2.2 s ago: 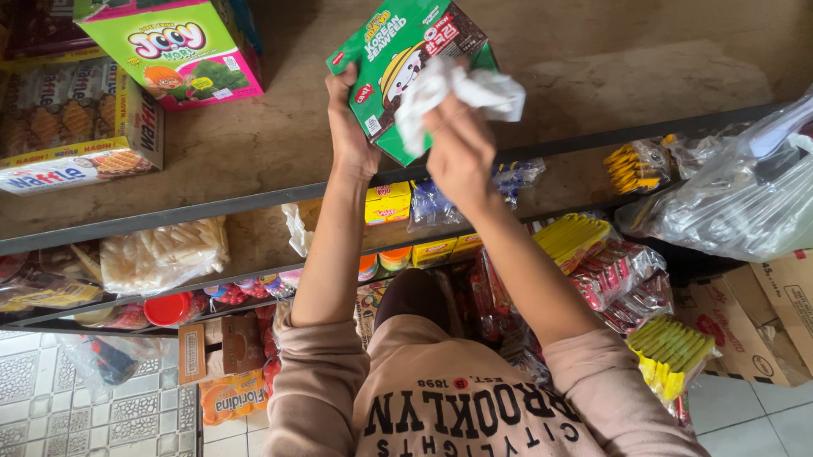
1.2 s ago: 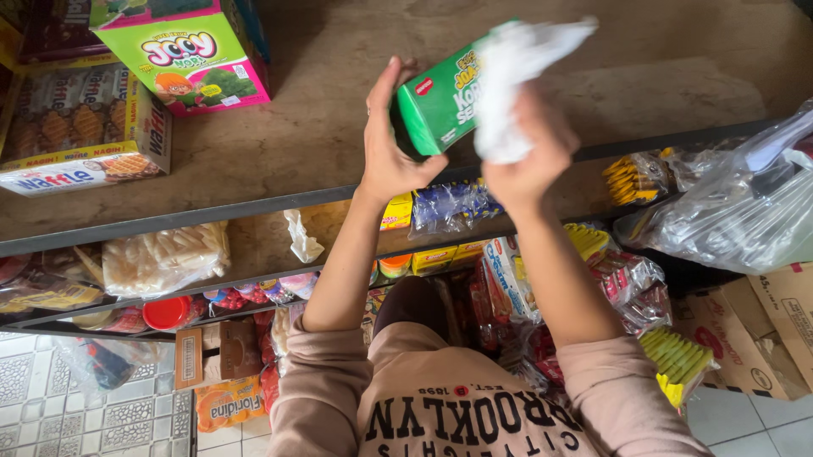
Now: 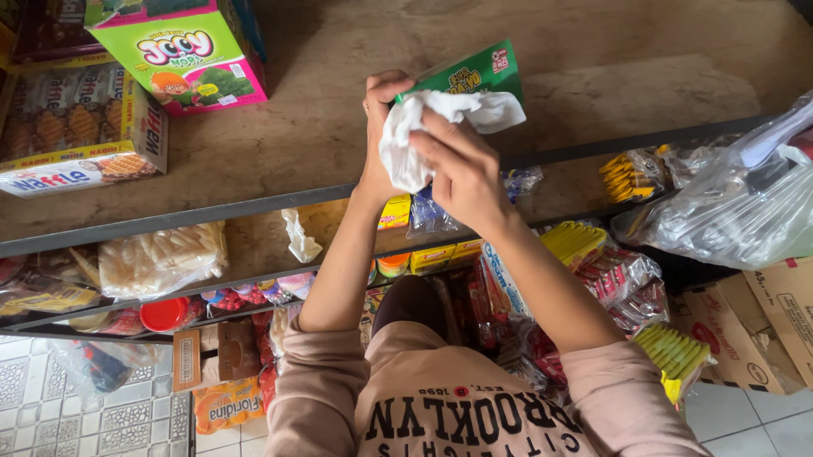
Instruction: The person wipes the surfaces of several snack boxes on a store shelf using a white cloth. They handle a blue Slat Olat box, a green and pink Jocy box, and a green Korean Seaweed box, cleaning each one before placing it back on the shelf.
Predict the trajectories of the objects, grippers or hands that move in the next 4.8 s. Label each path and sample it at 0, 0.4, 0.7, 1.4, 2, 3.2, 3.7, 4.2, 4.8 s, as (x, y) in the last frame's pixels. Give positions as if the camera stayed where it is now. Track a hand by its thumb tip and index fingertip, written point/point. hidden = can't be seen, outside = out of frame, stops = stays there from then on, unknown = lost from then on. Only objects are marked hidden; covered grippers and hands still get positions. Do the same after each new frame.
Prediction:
green Korean Seaweed box: (460, 86) (449, 111) (455, 99) (418, 115) (405, 131) (413, 131) (417, 125) (267, 103) (157, 98)
white wiping cloth: (438, 124) (510, 57) (523, 51) (484, 75) (467, 71) (469, 61) (459, 148) (479, 127) (479, 127)
left hand: (449, 143)/(407, 85) (432, 147)/(410, 91) (428, 144)/(406, 85) (414, 159)/(368, 96) (402, 162)/(366, 116) (401, 165)/(368, 124) (397, 162)/(369, 116) (285, 127)/(294, 48) (188, 141)/(168, 33)
right hand: (439, 153)/(413, 135) (506, 106)/(492, 76) (514, 81)/(508, 74) (481, 116)/(469, 95) (466, 112)/(446, 80) (480, 97)/(470, 87) (461, 105)/(454, 96) (363, 142)/(377, 39) (226, 141)/(231, 63)

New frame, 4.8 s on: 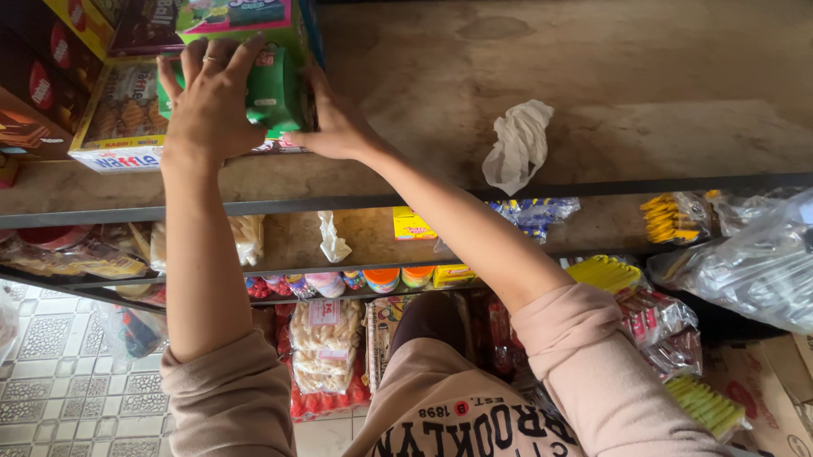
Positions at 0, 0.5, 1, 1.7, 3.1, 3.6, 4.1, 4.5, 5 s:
green Korean Seaweed box: (239, 91) (289, 86) hidden hidden hidden hidden hidden hidden hidden
white wiping cloth: (517, 146) (517, 146) (517, 146) (528, 135) (494, 345) (533, 372) (519, 367) (508, 368) (591, 343)
yellow Nabati wafer multipack: (601, 274) (601, 274) (601, 274) (601, 274) (601, 274) (601, 274) (592, 293) (587, 293) (584, 300)
left hand: (258, 133)/(259, 36) (281, 120)/(286, 43) unknown
right hand: (289, 136)/(304, 66) (317, 136)/(320, 110) (395, 188)/(399, 162) (522, 176)/(546, 137) (497, 344)/(506, 326) (538, 370)/(547, 359) (522, 365)/(528, 354) (513, 365)/(520, 354) (582, 352)/(605, 336)

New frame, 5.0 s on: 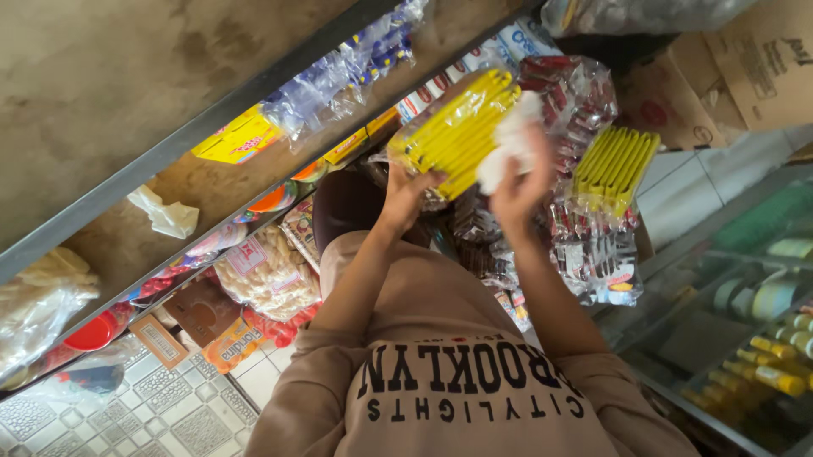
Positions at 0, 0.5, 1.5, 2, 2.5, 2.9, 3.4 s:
white wiping cloth: (511, 142) (490, 92) (535, 87) (398, 132) (453, 138) (388, 176) (450, 128)
yellow Nabati wafer multipack: (457, 132) (430, 150) (438, 131) (443, 121) (403, 187) (391, 166) (390, 179)
left hand: (440, 179)/(417, 132) (429, 183)/(394, 138) (430, 184)/(378, 125) (419, 184)/(390, 150) (404, 214)/(365, 184) (370, 193)/(330, 172) (376, 187)/(382, 173)
right hand: (505, 157)/(522, 126) (472, 119)/(463, 83) (547, 81)/(538, 35) (407, 162)/(382, 144) (452, 152)/(433, 127) (389, 212)/(370, 189) (436, 169)/(422, 142)

